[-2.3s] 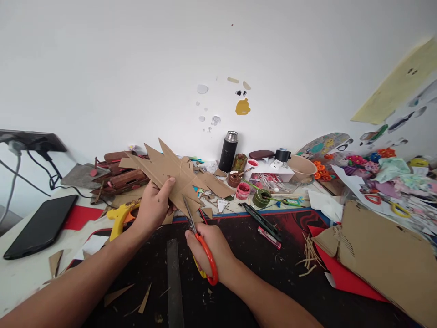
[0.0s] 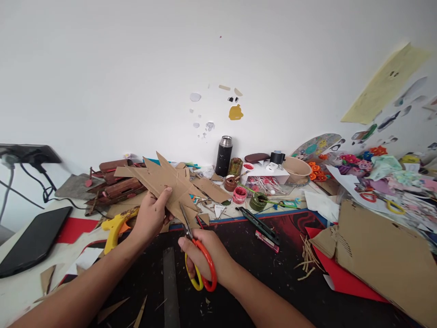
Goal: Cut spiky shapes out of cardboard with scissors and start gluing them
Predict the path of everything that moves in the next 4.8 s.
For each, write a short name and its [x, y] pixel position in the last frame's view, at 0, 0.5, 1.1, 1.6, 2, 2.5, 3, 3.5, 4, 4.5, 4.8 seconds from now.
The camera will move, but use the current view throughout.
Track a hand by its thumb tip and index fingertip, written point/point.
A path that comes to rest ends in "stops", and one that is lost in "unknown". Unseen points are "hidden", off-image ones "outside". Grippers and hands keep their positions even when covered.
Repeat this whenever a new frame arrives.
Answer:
left hand: [175, 188]/[170, 194] [175, 188]/[171, 196] [177, 189]/[173, 198] [174, 189]/[172, 198] [173, 188]/[171, 199] [173, 189]/[170, 200] [175, 190]/[170, 201] [174, 189]/[173, 200] [176, 190]/[174, 198] [177, 191]/[173, 203] [176, 190]/[173, 203]

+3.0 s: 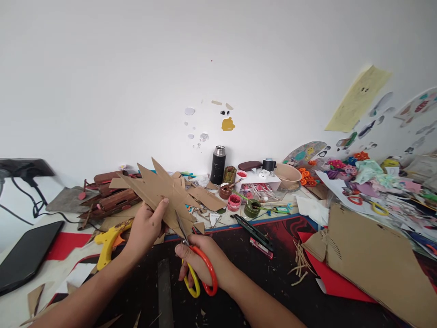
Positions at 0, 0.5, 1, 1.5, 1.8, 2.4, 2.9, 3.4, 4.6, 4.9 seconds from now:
left hand: [171, 200]/[166, 211] [170, 199]/[168, 210] [171, 200]/[170, 208] [173, 201]/[169, 212] [172, 200]/[168, 213] [173, 201]/[169, 215] [174, 202]/[170, 220] stops

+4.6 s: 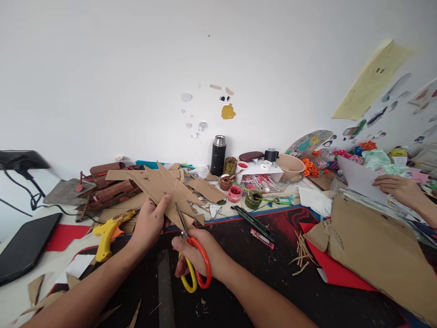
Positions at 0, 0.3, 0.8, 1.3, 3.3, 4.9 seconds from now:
spiky cardboard cutout: [168, 191] [167, 191] [169, 192] [170, 193] [146, 179] [133, 175]
scissors with red and yellow handles: [188, 243] [189, 243] [191, 243] [189, 244] [200, 230] [171, 252]
left hand: [172, 194]/[168, 214] [171, 194]/[168, 213] [174, 197]/[171, 215] [174, 197]/[171, 213] [151, 180]/[142, 184] [144, 172]/[135, 178]
right hand: [168, 238]/[172, 247] [172, 237]/[170, 244] [172, 236]/[178, 251] [174, 240]/[180, 252] [185, 221]/[187, 227] [148, 277]/[164, 255]

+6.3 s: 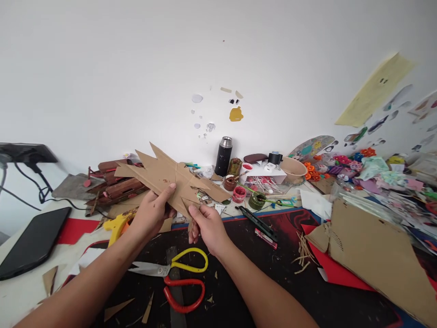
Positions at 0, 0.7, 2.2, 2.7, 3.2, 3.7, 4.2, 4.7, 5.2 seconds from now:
spiky cardboard cutout: [169, 180] [182, 190] [178, 186] [177, 186] [170, 180] [176, 184] [171, 187] [166, 188] [161, 181]
left hand: [179, 183]/[174, 193] [191, 192]/[184, 202] [184, 189]/[182, 188] [184, 189]/[181, 188] [177, 182]/[174, 180] [182, 187]/[179, 186] [161, 184]/[175, 183] [153, 198]/[169, 187] [155, 171]/[166, 171]
right hand: [189, 204]/[191, 221] [187, 211]/[187, 225] [205, 197]/[201, 206] [205, 197]/[202, 215] [195, 204]/[193, 218] [190, 209]/[189, 225] [193, 214]/[191, 229] [198, 210]/[196, 225] [195, 208]/[195, 222]

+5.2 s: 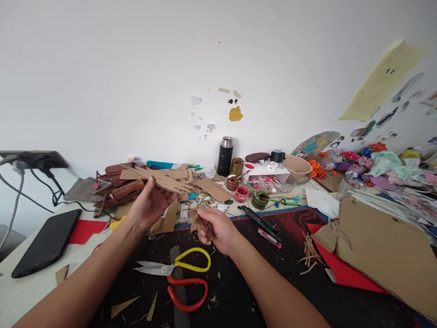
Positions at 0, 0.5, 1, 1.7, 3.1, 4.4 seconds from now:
spiky cardboard cutout: [163, 181] [168, 184] [176, 186] [167, 185] [173, 188] [172, 188]
left hand: [157, 172]/[168, 172] [162, 172]/[172, 176] [175, 183]/[184, 180] [158, 172]/[171, 178] [174, 183]/[174, 180] [170, 181]/[175, 179]
right hand: [196, 207]/[196, 221] [201, 199]/[201, 214] [198, 201]/[200, 211] [202, 199]/[200, 209] [199, 202]/[201, 219] [196, 203]/[197, 222]

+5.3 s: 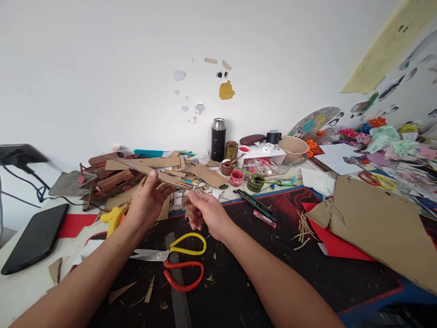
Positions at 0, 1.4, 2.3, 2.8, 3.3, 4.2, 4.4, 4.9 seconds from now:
spiky cardboard cutout: [160, 177] [138, 181] [129, 188] [144, 208] [103, 166] [164, 183] [162, 178] [167, 180]
yellow hot glue gun: [113, 218] [113, 218] [111, 219] hidden hidden [194, 177] [191, 181] [196, 179]
left hand: [156, 170]/[162, 168] [118, 180]/[151, 158] [110, 223]/[156, 169] [121, 281]/[172, 186] [66, 155]/[134, 151] [148, 173]/[175, 173] [147, 170]/[173, 173] [153, 191]/[178, 185]
right hand: [187, 189]/[191, 207] [90, 245]/[121, 222] [101, 244]/[110, 235] unknown

